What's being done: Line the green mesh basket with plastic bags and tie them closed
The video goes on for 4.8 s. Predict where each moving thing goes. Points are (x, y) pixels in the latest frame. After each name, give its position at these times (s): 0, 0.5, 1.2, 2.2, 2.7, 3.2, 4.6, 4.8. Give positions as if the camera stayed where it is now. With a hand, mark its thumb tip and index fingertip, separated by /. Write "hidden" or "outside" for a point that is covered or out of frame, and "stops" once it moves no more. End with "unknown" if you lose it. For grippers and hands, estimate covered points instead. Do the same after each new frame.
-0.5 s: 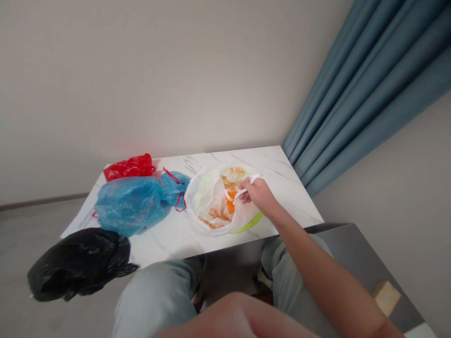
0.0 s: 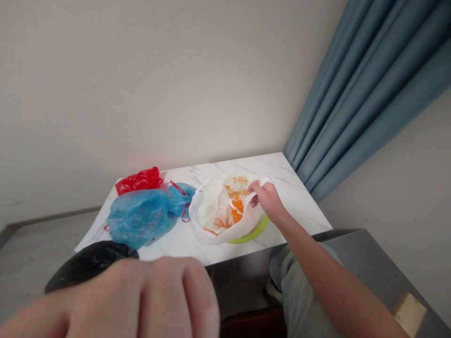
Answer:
white plastic bag with orange print: (227, 209) (226, 206) (233, 199) (230, 197) (232, 198) (240, 217) stops
right hand: (249, 185)/(248, 192) (260, 188)/(257, 185) (283, 181)/(282, 183) (288, 171)/(285, 169) (266, 168)/(264, 164) (236, 185)/(235, 188) (234, 183)/(234, 189) (231, 185)/(232, 192)

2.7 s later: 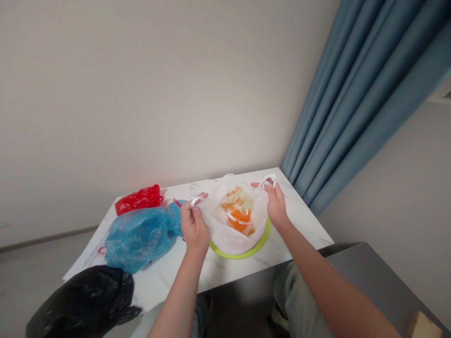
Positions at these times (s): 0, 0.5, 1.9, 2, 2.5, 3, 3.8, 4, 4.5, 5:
white plastic bag with orange print: (236, 215) (244, 234) (244, 234) (244, 235) (236, 229) (234, 235) (233, 232) (233, 227) (232, 222) (235, 229)
left hand: (198, 207)/(202, 201) (242, 222)/(249, 205) (238, 215)/(230, 219) (237, 216)/(230, 221) (222, 210)/(223, 208) (231, 218)/(230, 224) (227, 218)/(230, 218) (216, 209)/(218, 205) (207, 204)/(203, 200) (239, 212)/(232, 199)
right hand: (267, 185)/(264, 181) (239, 201)/(238, 205) (236, 199)/(237, 206) (234, 201)/(235, 208) (238, 215)/(235, 214) (240, 211)/(231, 215) (235, 216)/(237, 219) (248, 207)/(249, 209) (261, 194)/(261, 198) (241, 207)/(235, 202)

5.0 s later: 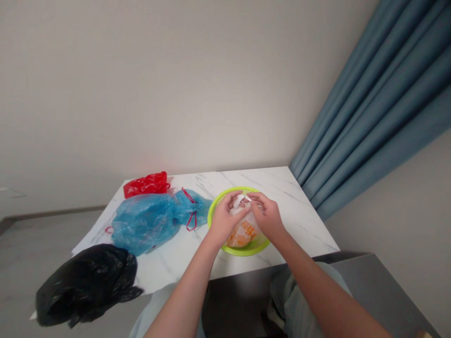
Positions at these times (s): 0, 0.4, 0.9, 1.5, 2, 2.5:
white plastic bag with orange print: (242, 225) (239, 225) (216, 203) (115, 320) (132, 291) (157, 264)
left hand: (248, 208)/(242, 193) (243, 202)/(238, 193) (151, 197)/(134, 180) (100, 301)/(75, 304) (113, 298)/(90, 305) (144, 281)/(115, 281)
right hand: (250, 203)/(245, 197) (248, 209)/(235, 201) (280, 194)/(274, 186) (267, 201)/(261, 202) (265, 198)/(260, 200) (264, 197)/(259, 199)

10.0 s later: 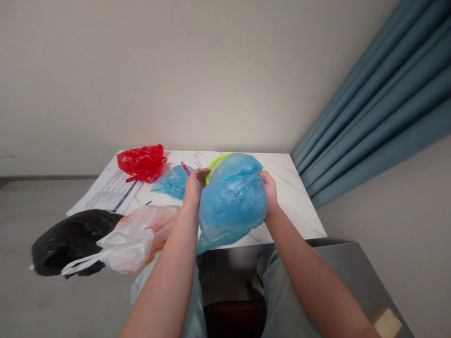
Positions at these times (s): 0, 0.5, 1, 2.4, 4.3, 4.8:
blue plastic bag with red drawstring: (232, 200) (222, 204) (216, 199) (213, 216) (216, 197) (229, 181)
left hand: (200, 167)/(208, 171) (217, 176)/(220, 162) (183, 173)/(182, 177) (190, 165)/(196, 181) unknown
right hand: (256, 171)/(253, 177) (226, 180)/(232, 172) (254, 165)/(250, 164) (232, 209)/(236, 214) (280, 167)/(280, 172) (297, 150)/(293, 137)

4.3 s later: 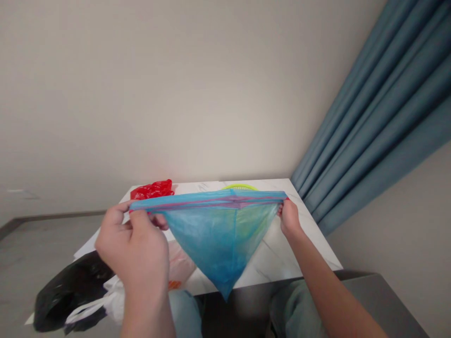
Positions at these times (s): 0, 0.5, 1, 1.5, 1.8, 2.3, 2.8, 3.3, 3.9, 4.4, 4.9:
green mesh basket: (241, 211) (241, 211) (241, 211) (241, 211) (241, 211) (241, 211) (241, 211) (243, 222) (247, 242) stops
blue plastic bag with red drawstring: (222, 230) (233, 218) (229, 185) (234, 212) (238, 215) (244, 215) (245, 217) (238, 234) (239, 234) (242, 231) (242, 231)
right hand: (280, 197)/(281, 201) (292, 182)/(287, 172) (311, 144)/(308, 125) (261, 186)/(256, 190) (267, 205)/(264, 204) (278, 198)/(275, 194) (270, 199)/(272, 207) (267, 225)/(271, 223) (268, 212)/(269, 211) (265, 202)/(264, 209) (261, 209)/(261, 213)

